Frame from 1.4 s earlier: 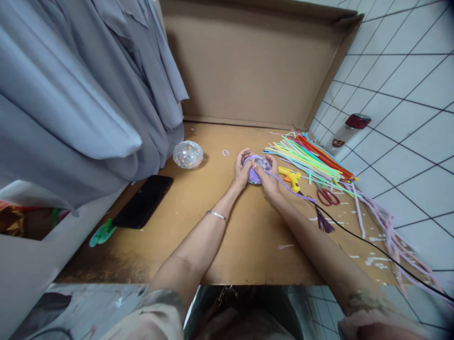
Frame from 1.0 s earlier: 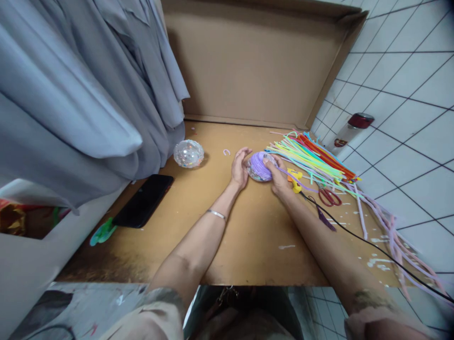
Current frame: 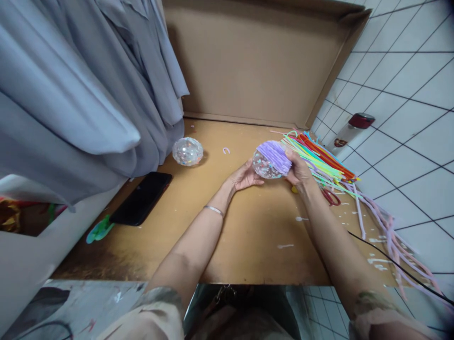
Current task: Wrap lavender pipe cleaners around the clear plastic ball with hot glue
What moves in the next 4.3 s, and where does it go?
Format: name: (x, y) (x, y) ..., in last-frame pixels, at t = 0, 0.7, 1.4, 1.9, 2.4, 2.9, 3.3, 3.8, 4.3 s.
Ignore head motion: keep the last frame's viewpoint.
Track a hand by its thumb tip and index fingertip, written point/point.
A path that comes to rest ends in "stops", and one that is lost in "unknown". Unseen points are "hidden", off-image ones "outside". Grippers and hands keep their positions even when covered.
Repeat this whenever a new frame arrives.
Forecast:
clear plastic ball wrapped in lavender pipe cleaners: (272, 160) (263, 165) (255, 152) (260, 153) (259, 156) (263, 160) (262, 167) (264, 169) (254, 158)
left hand: (255, 156)/(265, 163) (256, 156)/(268, 158) (259, 160)/(248, 142) (265, 162)/(249, 143) (258, 161)/(260, 149) (261, 172)/(260, 151) (262, 180)/(259, 155) (269, 187)/(255, 156) (253, 171)/(255, 154)
right hand: (283, 152)/(269, 142) (257, 171)/(259, 148) (263, 167)/(267, 139) (287, 143)/(290, 127) (251, 167)/(264, 139) (254, 171)/(278, 146) (256, 178)/(273, 158) (260, 181)/(276, 157) (258, 182)/(258, 167)

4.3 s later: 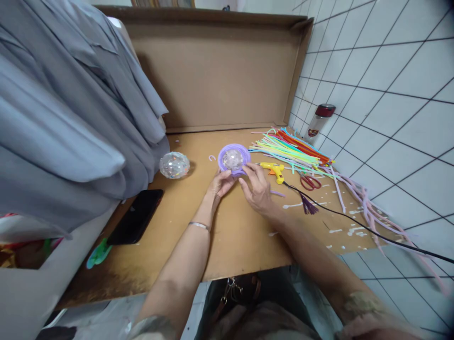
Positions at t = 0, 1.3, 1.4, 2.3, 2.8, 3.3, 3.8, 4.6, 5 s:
clear plastic ball wrapped in lavender pipe cleaners: (233, 160) (251, 165) (251, 165) (236, 158) (236, 159) (241, 159) (251, 162) (251, 162) (246, 162)
left hand: (234, 170)/(236, 155) (262, 182)/(239, 158) (262, 182)/(239, 158) (227, 161)/(240, 161) (225, 160)/(242, 162) (239, 165)/(241, 159) (251, 171)/(244, 160) (245, 166)/(244, 161) (240, 162)/(242, 161)
right hand: (241, 180)/(239, 167) (266, 165)/(262, 152) (268, 161)/(261, 152) (275, 155)/(262, 160) (288, 155)/(266, 155) (254, 165)/(256, 154) (251, 167)/(258, 148) (250, 168)/(259, 146) (255, 165)/(258, 151)

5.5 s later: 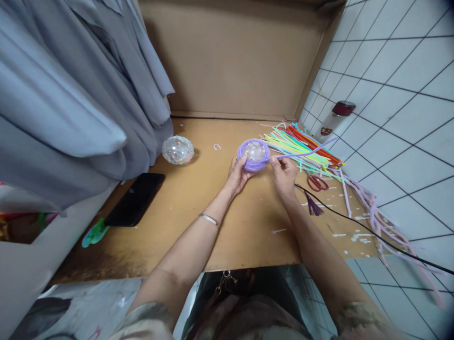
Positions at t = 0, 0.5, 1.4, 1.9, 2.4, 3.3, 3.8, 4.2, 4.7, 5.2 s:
clear plastic ball wrapped in lavender pipe cleaners: (253, 155) (257, 158) (258, 161) (261, 163) (264, 162) (262, 162) (262, 162) (261, 162) (263, 163) (268, 159)
left hand: (247, 154)/(248, 153) (251, 156)/(252, 157) (251, 156)/(255, 158) (249, 156)/(259, 160) (248, 155)/(260, 161) (253, 158)/(257, 160) (253, 156)/(257, 158) (252, 156)/(257, 158) (253, 158)/(256, 160) (264, 171)/(249, 148)
right hand: (271, 156)/(270, 161) (271, 157)/(271, 164) (266, 160)/(275, 151) (265, 161)/(268, 149) (270, 162)/(272, 147) (269, 162)/(270, 148) (268, 162)/(270, 147) (268, 162)/(270, 149) (268, 163)/(270, 150) (276, 158)/(275, 154)

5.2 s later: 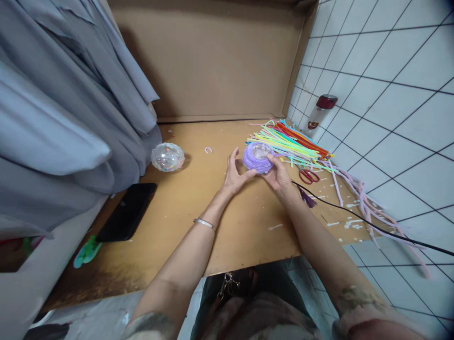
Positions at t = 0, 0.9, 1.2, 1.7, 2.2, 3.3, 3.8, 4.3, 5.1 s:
clear plastic ball wrapped in lavender pipe cleaners: (258, 158) (252, 162) (250, 161) (248, 163) (248, 163) (247, 162) (247, 162) (248, 163) (250, 165)
left hand: (256, 170)/(239, 148) (261, 175)/(246, 151) (259, 174)/(245, 151) (257, 175)/(245, 152) (257, 175)/(245, 153) (255, 174)/(242, 153) (255, 175)/(242, 153) (257, 175)/(243, 154) (259, 177)/(247, 155)
right hand: (266, 156)/(265, 151) (258, 157)/(255, 156) (262, 154)/(261, 152) (259, 157)/(261, 160) (257, 159)/(260, 158) (255, 160)/(256, 160) (255, 161)/(255, 160) (256, 163)/(254, 160) (257, 164)/(256, 157)

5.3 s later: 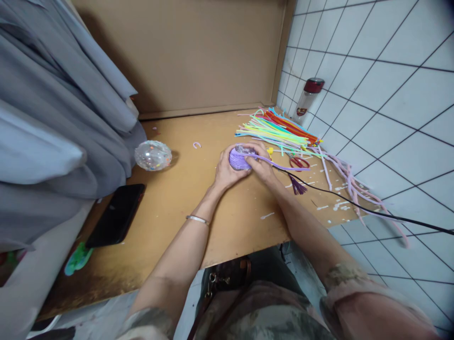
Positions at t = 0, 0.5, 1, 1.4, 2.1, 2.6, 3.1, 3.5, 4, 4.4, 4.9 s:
clear plastic ball wrapped in lavender pipe cleaners: (240, 158) (240, 158) (241, 159) (241, 157) (243, 159) (240, 158) (227, 153) (231, 154) (232, 155) (234, 160) (234, 161)
yellow hot glue gun: (270, 151) (270, 151) (270, 151) (270, 151) (270, 151) (270, 151) (267, 152) (262, 151) (268, 140) (263, 139) (259, 140)
left hand: (250, 170)/(237, 147) (251, 168)/(237, 146) (251, 169)/(235, 148) (251, 169)/(236, 151) (252, 168)/(239, 150) (252, 166)/(236, 150) (235, 159)/(217, 146) (240, 162)/(223, 145) (239, 162)/(224, 145) (237, 166)/(230, 148) (236, 171)/(232, 148)
right hand: (246, 158)/(242, 148) (243, 152)/(248, 156) (246, 150)/(249, 155) (247, 150)/(250, 156) (248, 149)/(250, 154) (243, 154)/(246, 154) (262, 150)/(270, 150) (258, 155)/(271, 154) (265, 150)/(275, 144) (262, 150)/(266, 145) (260, 152)/(264, 145)

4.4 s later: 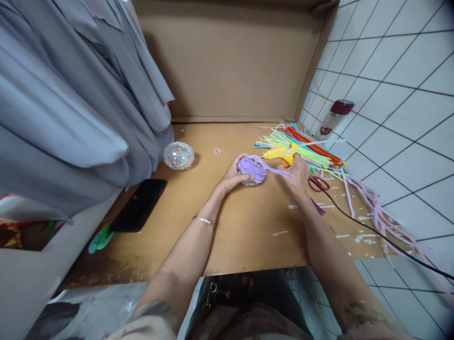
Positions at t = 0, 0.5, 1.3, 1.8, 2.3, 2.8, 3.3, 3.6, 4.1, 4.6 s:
yellow hot glue gun: (283, 154) (279, 154) (278, 155) (278, 154) (278, 155) (277, 156) (279, 156) (280, 154) (285, 152) (291, 161)
right hand: (280, 165)/(285, 160) (278, 166)/(283, 160) (278, 166)/(281, 162) (279, 166)/(281, 162) (279, 166)/(281, 162) (277, 168)/(280, 163) (276, 168)/(281, 165) (277, 166)/(282, 164) (279, 163)/(286, 161) (287, 168)/(294, 165)

